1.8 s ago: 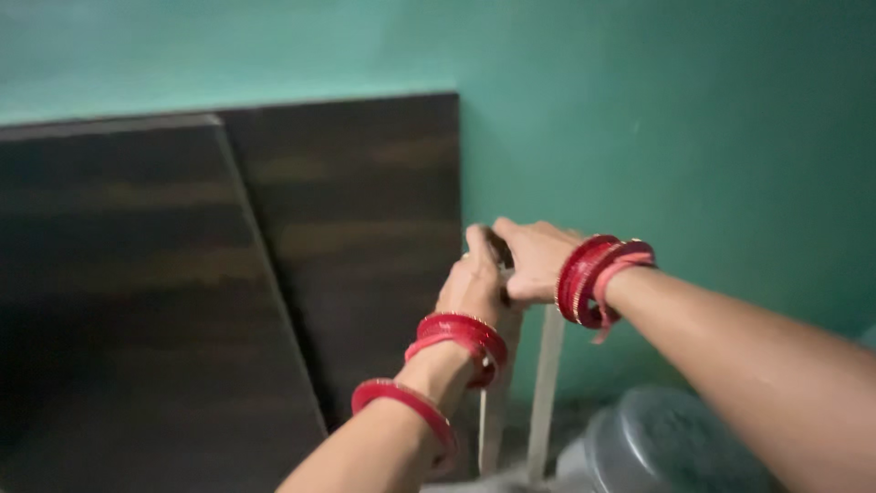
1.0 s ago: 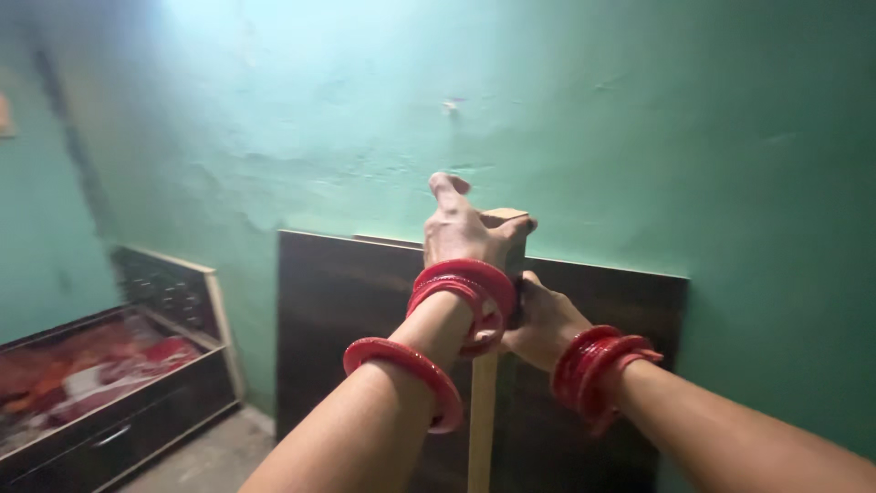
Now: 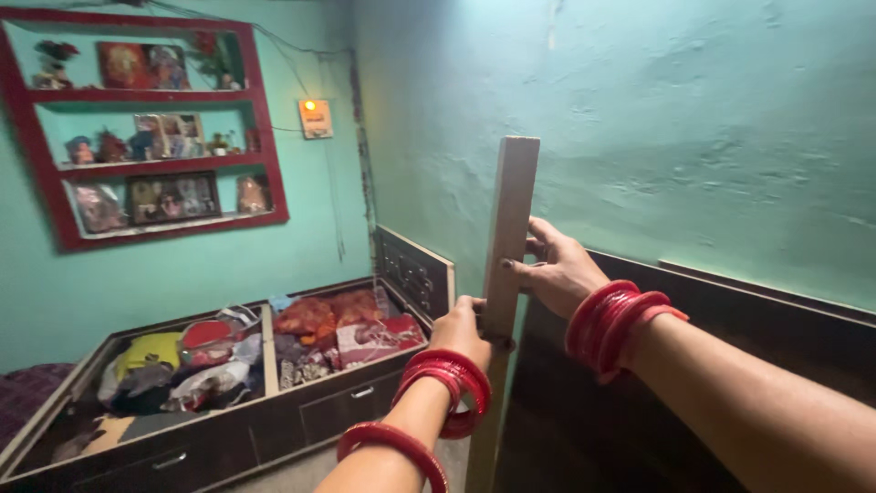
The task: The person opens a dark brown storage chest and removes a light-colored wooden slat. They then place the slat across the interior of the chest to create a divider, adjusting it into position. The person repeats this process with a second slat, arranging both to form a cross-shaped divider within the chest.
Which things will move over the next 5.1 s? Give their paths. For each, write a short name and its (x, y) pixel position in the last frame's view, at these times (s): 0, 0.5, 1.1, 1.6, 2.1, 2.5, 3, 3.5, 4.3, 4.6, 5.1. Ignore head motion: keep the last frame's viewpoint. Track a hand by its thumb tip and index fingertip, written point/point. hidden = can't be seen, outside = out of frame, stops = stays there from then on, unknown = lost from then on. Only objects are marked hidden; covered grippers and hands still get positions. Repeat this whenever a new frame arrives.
light-colored wooden slat: (494, 383) (373, 289) (286, 226) (271, 209) (239, 206) (243, 205) (248, 210) (254, 216) (282, 275) (291, 289) (313, 309)
left hand: (500, 334)/(481, 305) (365, 255)/(339, 232) (293, 245)/(276, 226) (274, 224)/(259, 206) (247, 227)/(227, 209) (250, 220)/(235, 205) (247, 227)/(239, 211) (244, 229)/(244, 216) (272, 271)/(276, 277) (283, 283)/(288, 290) (304, 311)/(309, 307)
right hand: (505, 262)/(505, 218) (359, 239)/(382, 238) (289, 170)/(295, 178) (268, 180)/(289, 180) (245, 166)/(268, 168) (236, 169)/(266, 170) (251, 178)/(271, 186) (254, 195)/(274, 201) (297, 253)/(312, 261) (299, 277)/(316, 279) (321, 300)/(333, 302)

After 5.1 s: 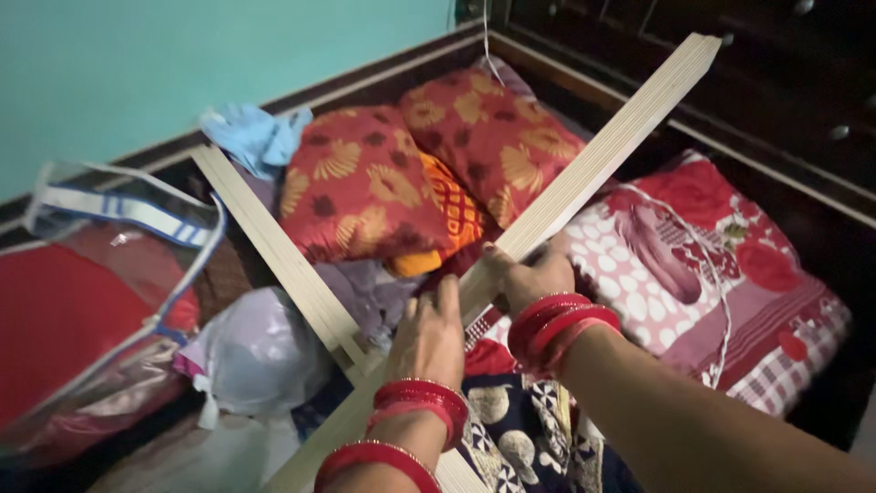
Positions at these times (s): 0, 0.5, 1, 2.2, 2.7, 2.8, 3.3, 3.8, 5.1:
light-colored wooden slat: (468, 294) (459, 304) (423, 303) (429, 329) (424, 323) (427, 318) (440, 326) (441, 317) (440, 302)
left hand: (443, 320)/(449, 287) (440, 324)/(444, 284) (409, 324)/(405, 280) (419, 338)/(411, 322) (421, 333)/(416, 316) (423, 332)/(417, 312) (423, 331)/(423, 316) (426, 323)/(421, 321) (422, 324)/(421, 310)
right hand: (491, 251)/(525, 242) (476, 291)/(505, 272) (432, 310)/(472, 269) (429, 322)/(439, 280) (444, 346)/(423, 310) (446, 331)/(428, 304) (457, 318)/(443, 311) (449, 310)/(472, 326) (453, 290)/(467, 295)

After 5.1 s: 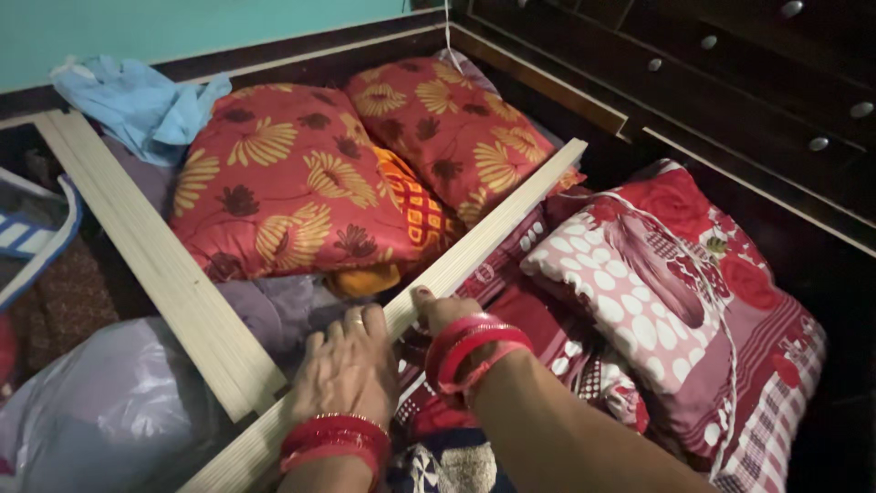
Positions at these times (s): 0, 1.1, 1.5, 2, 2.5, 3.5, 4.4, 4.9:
light-colored wooden slat: (394, 318) (410, 306) (439, 289) (443, 273) (445, 269) (454, 269) (458, 274) (459, 288)
left hand: (371, 350)/(370, 330) (415, 327)/(395, 288) (426, 296)/(413, 262) (425, 292)/(415, 258) (425, 285)/(418, 253) (435, 287)/(429, 257) (440, 289)/(434, 259) (441, 305)/(434, 261)
right hand: (410, 301)/(424, 306) (452, 282)/(429, 268) (477, 271)/(443, 253) (479, 259)/(449, 245) (479, 265)/(454, 246) (491, 257)/(461, 242) (494, 262)/(464, 246) (502, 269)/(466, 254)

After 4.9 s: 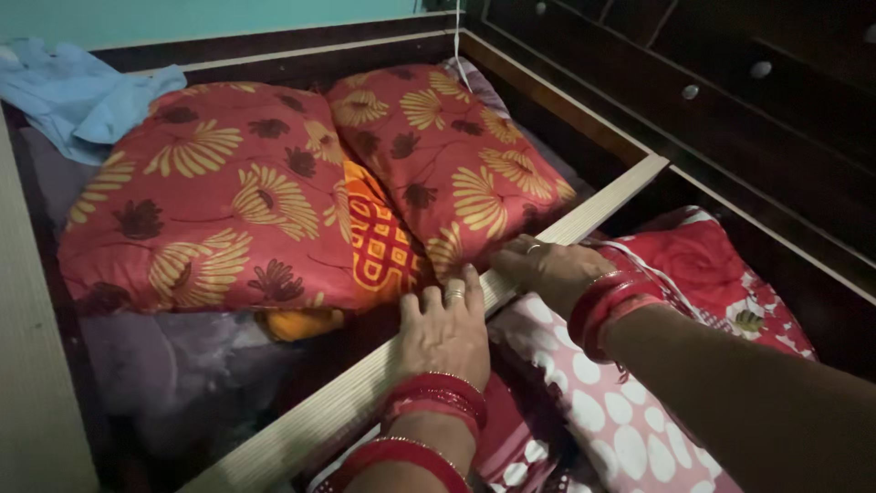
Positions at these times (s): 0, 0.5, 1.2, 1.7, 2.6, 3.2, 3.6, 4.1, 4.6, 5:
light-colored wooden slat: (487, 294) (439, 332) (359, 301) (364, 312) (362, 344) (363, 327) (374, 315) (407, 329) (416, 310) (428, 299)
left hand: (467, 314)/(461, 264) (429, 356)/(422, 287) (272, 391)/(234, 329) (216, 361)/(209, 309) (231, 361)/(176, 301) (221, 353)/(159, 289) (232, 344)/(184, 296) (254, 373)/(235, 303) (271, 317)/(221, 271) (270, 315)/(224, 269)
right hand: (535, 275)/(495, 258) (442, 370)/(421, 300) (298, 382)/(291, 321) (236, 349)/(256, 327) (248, 334)/(257, 278) (243, 302)/(256, 237) (262, 333)/(286, 276) (281, 352)/(295, 296) (272, 313)/(303, 239) (310, 297)/(330, 242)

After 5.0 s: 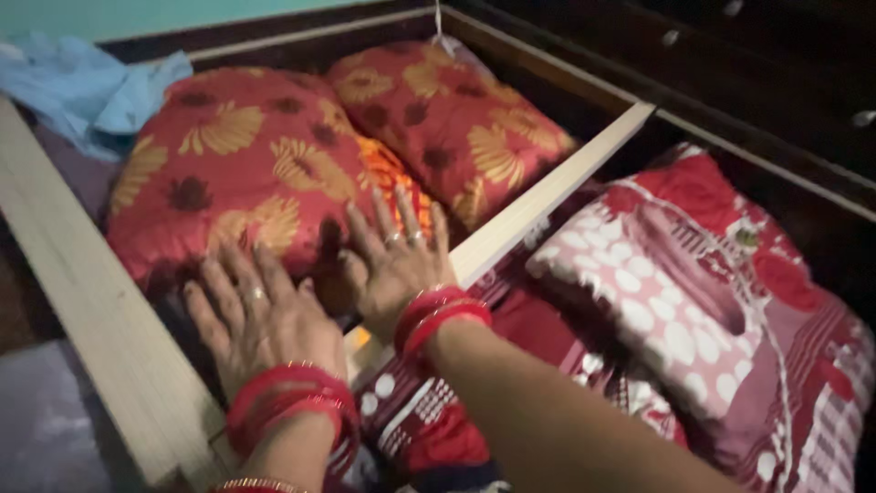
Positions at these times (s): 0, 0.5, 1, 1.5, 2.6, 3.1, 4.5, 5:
light-colored wooden slat: (472, 257) (468, 266) (474, 260) (462, 252) (486, 253) (492, 267) (501, 267) (495, 282)
left hand: (309, 288)/(255, 243) (300, 275)/(246, 239) (303, 276)/(258, 242) (302, 273)/(260, 237) (330, 290)/(261, 241) (356, 297)/(296, 244) (348, 320)/(300, 271) (350, 311)/(283, 267)
right hand: (349, 266)/(361, 207) (333, 271)/(343, 218) (341, 279)/(348, 217) (317, 279)/(332, 235) (342, 294)/(374, 236) (364, 306)/(380, 258) (358, 314)/(383, 270) (363, 288)/(383, 221)

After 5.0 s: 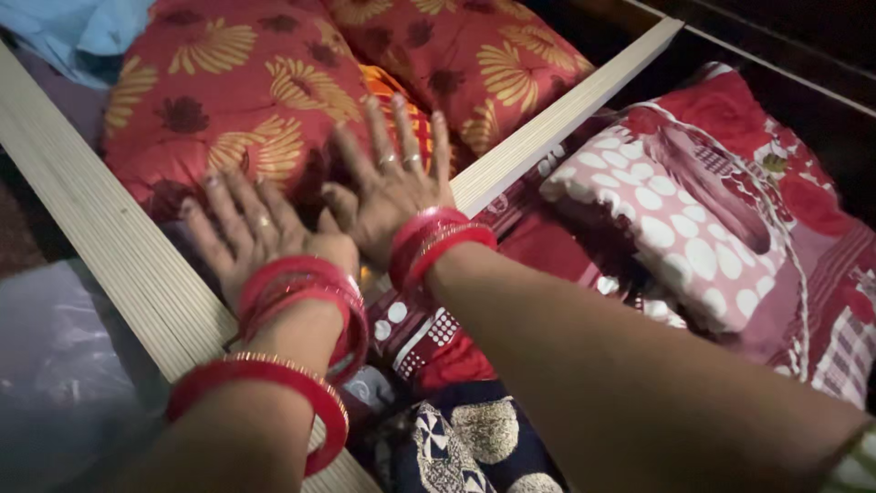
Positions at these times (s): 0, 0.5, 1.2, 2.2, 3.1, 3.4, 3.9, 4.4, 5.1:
light-colored wooden slat: (475, 189) (462, 190) (459, 178) (442, 247) hidden hidden hidden hidden hidden
left hand: (320, 215)/(247, 168) (297, 210)/(240, 153) (303, 209)/(234, 155) unknown
right hand: (328, 187)/(349, 118) (299, 210)/(324, 148) (307, 192)/(329, 126) (354, 103)/outside unknown

